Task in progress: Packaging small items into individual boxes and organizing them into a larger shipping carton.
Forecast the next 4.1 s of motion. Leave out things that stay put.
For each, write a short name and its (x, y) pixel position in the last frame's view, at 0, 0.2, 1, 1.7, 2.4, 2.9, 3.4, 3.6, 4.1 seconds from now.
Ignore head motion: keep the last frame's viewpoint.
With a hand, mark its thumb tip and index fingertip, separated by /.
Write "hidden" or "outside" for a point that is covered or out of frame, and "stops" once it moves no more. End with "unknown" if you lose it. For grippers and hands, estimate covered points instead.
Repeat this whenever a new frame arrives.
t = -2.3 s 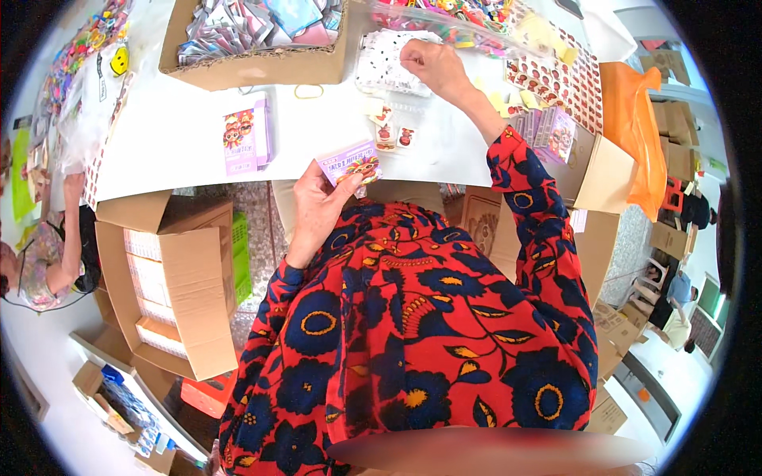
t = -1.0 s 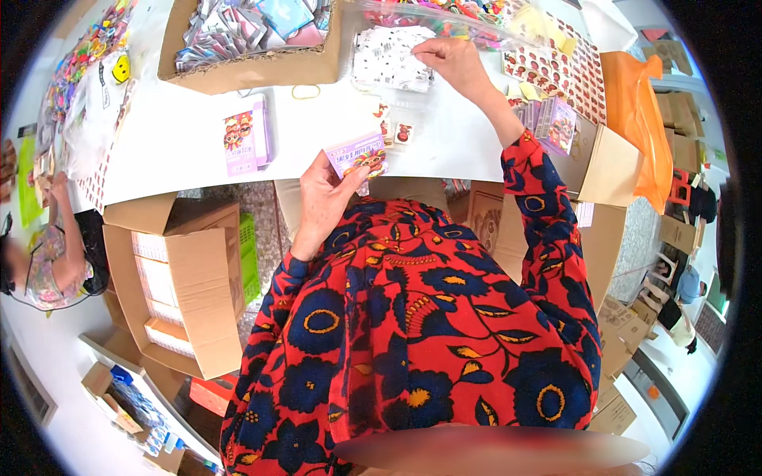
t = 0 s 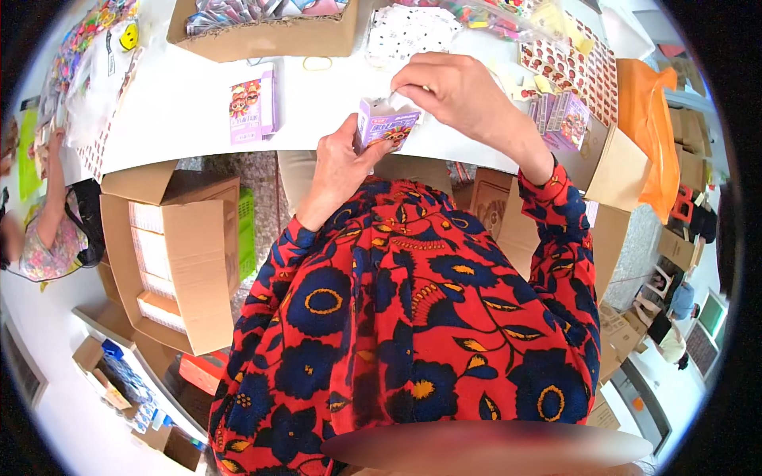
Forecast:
purple cartoon box: (387, 127) (380, 123) (358, 124) (352, 129) (321, 122) (315, 119) (356, 125) (362, 126) (328, 140)
small white label: (398, 100) (371, 105) hidden hidden hidden hidden hidden hidden hidden
blue card packet: outside outside outside outside outside outside (355, 101) (361, 116) (315, 123)
left hand: (387, 141)/(372, 127) (382, 139)/(369, 124) (355, 140)/(345, 129) (362, 137)/(349, 119) (322, 135)/(310, 117) (323, 131)/(307, 113) (351, 143)/(339, 122) (359, 145)/(347, 122) (348, 156)/(338, 128)
right hand: (405, 92)/(397, 84) (389, 99)/(383, 90) (422, 88)/(421, 80) (374, 136)/(370, 125) outside outside (397, 94)/(380, 82) (395, 105)/(382, 97) (379, 147)/(365, 127)

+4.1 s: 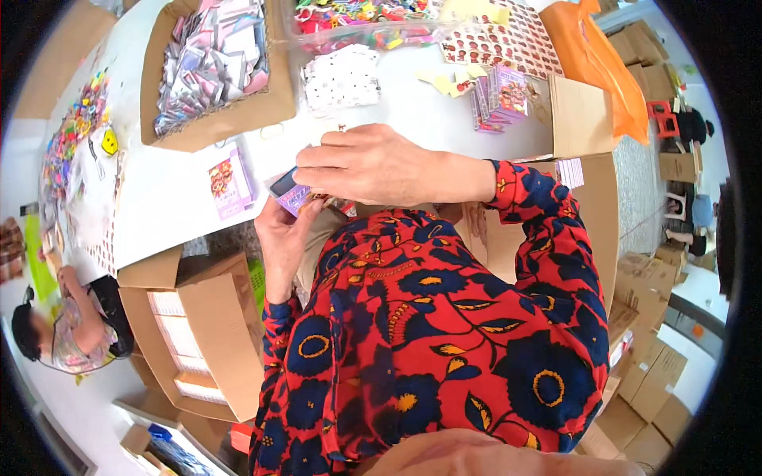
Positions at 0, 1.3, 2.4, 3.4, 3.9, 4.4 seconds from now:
purple cartoon box: (294, 194) (325, 165) (312, 149) (347, 134) (350, 151) (341, 147)
blue card packet: (285, 183) (320, 161) (309, 153) (343, 121) hidden hidden
red toy keychain: hidden hidden (423, 13) (349, 37) (318, 122) (339, 139)
left hand: (315, 202)/(300, 181) (334, 183)/(321, 162) (321, 165)/(310, 146) (352, 152)/(345, 133) (355, 164)/(344, 141) (349, 164)/(331, 152)
right hand: (327, 185)/(310, 172) (418, 72)/(418, 65) (415, 4)/(410, 0) (342, 5)/(323, 2) (341, 102)/(323, 98) (357, 116)/(347, 114)

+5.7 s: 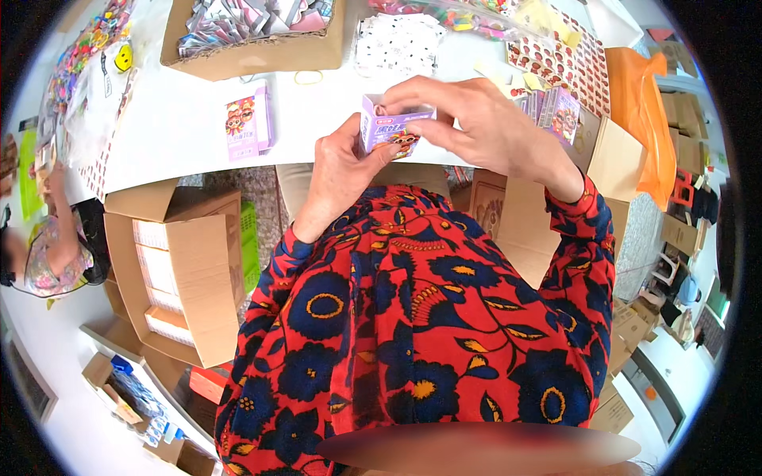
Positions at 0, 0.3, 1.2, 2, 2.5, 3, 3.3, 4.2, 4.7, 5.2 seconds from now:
purple cartoon box: (394, 129) (384, 126) (385, 136) (372, 207) (385, 221) (378, 219) (378, 217) (375, 223) (394, 216) (579, 126)
left hand: (394, 146)/(383, 127) (391, 141)/(380, 122) (393, 159)/(360, 103) (352, 190)/(350, 170) (366, 199)/(365, 190) (360, 198)/(367, 184) (373, 188)/(379, 180) (366, 202)/(373, 192) (379, 212)/(385, 196) (430, 174)/(436, 145)
right hand: (412, 125)/(389, 101) (409, 118)/(385, 93) (433, 115)/(426, 96) (414, 208)/(415, 193) (431, 231)/(429, 202) (414, 226)/(403, 212) (412, 209)/(403, 200) (415, 223)/(405, 212) (410, 220)/(403, 192) (588, 122)/(590, 106)

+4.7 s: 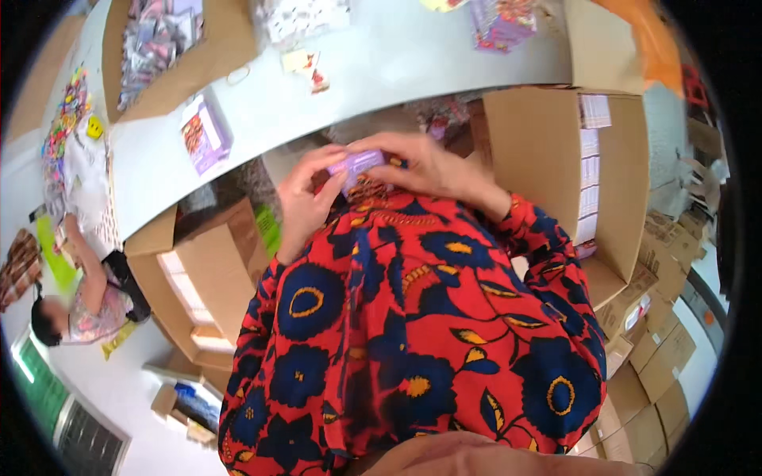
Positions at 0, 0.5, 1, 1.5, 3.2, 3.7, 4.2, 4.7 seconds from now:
purple cartoon box: (362, 174) (528, 5) (513, 8) (521, 3) stops
purple cartoon box: (199, 139) (199, 139) (199, 139) (208, 121) (309, 135) (326, 126) (329, 123) (337, 127)
left hand: (341, 174)/(340, 156) (372, 117)/(369, 86) (429, 73)/(420, 41) (224, 124)/(183, 127) (287, 135)/(293, 101) (347, 125)/(321, 101) (359, 130)/(338, 99) (355, 124)/(329, 93)
right hand: (372, 173)/(353, 146) outside outside outside (318, 107)/(293, 83) (344, 108)/(327, 91) (354, 104)/(340, 64) (351, 104)/(332, 82)

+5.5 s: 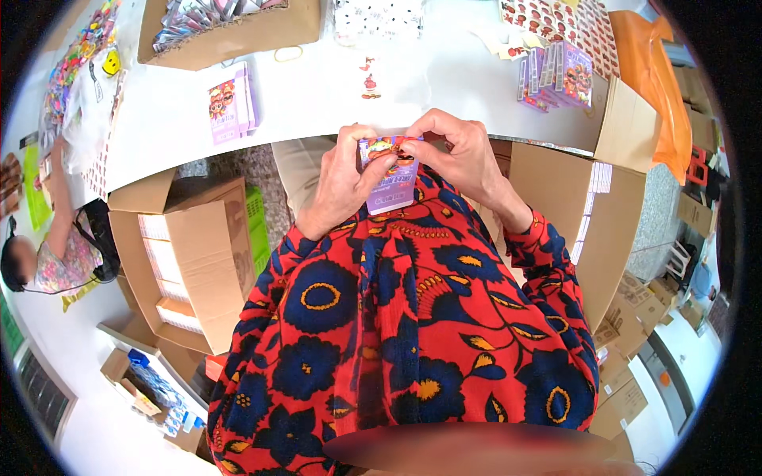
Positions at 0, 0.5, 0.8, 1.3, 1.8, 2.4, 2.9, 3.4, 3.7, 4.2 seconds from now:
purple cartoon box: (389, 173) (394, 159) (391, 155) (397, 153) (388, 161) (381, 153) (388, 154) (311, 114) (290, 109) (305, 109)
left hand: (387, 159)/(368, 128) (411, 169)/(409, 134) (410, 162)/(407, 133) (415, 168)/(412, 137) (406, 166)/(409, 142) (391, 155)/(392, 128) (372, 152)/(379, 120) (315, 124)/(297, 101) (301, 123)/(284, 100) (309, 119)/(296, 99)
right hand: (409, 145)/(410, 141) (417, 132)/(407, 94) (411, 143)/(393, 123) (412, 125)/(396, 113) (413, 137)/(392, 128) (403, 140)/(382, 110) (387, 113)/(378, 118) outside outside outside

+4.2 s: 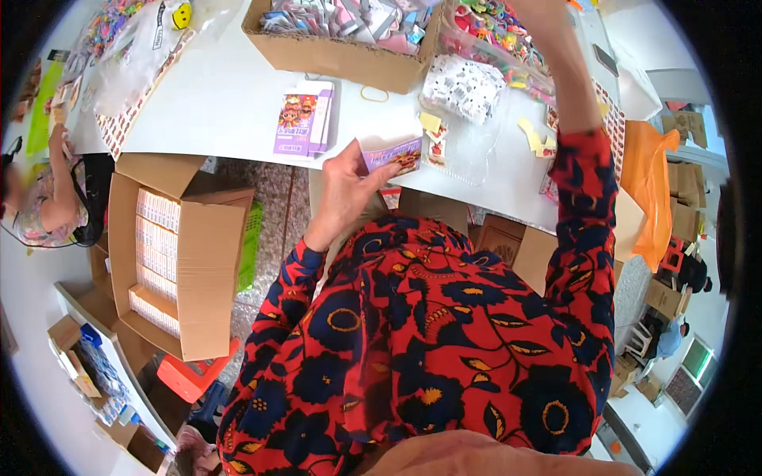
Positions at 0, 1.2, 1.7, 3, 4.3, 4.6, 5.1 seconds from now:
purple cartoon box: (392, 156) (429, 185) (432, 184) (424, 179) (417, 181) stops
lilac card packet: (423, 4) (451, 181) (426, 174) (427, 166) (419, 169) stops
red cartoon sticker: (437, 151) (437, 151) hidden (450, 159) hidden hidden hidden
left hand: (393, 167)/(385, 143) (420, 202)/(417, 178) (424, 195)/(420, 173) (420, 193)/(414, 174) stops
right hand: outside (471, 177)/(468, 169) (474, 188)/(468, 173) (470, 161)/(466, 154) (474, 100)/(473, 95) (460, 100)/(463, 90) (466, 95)/(471, 91)

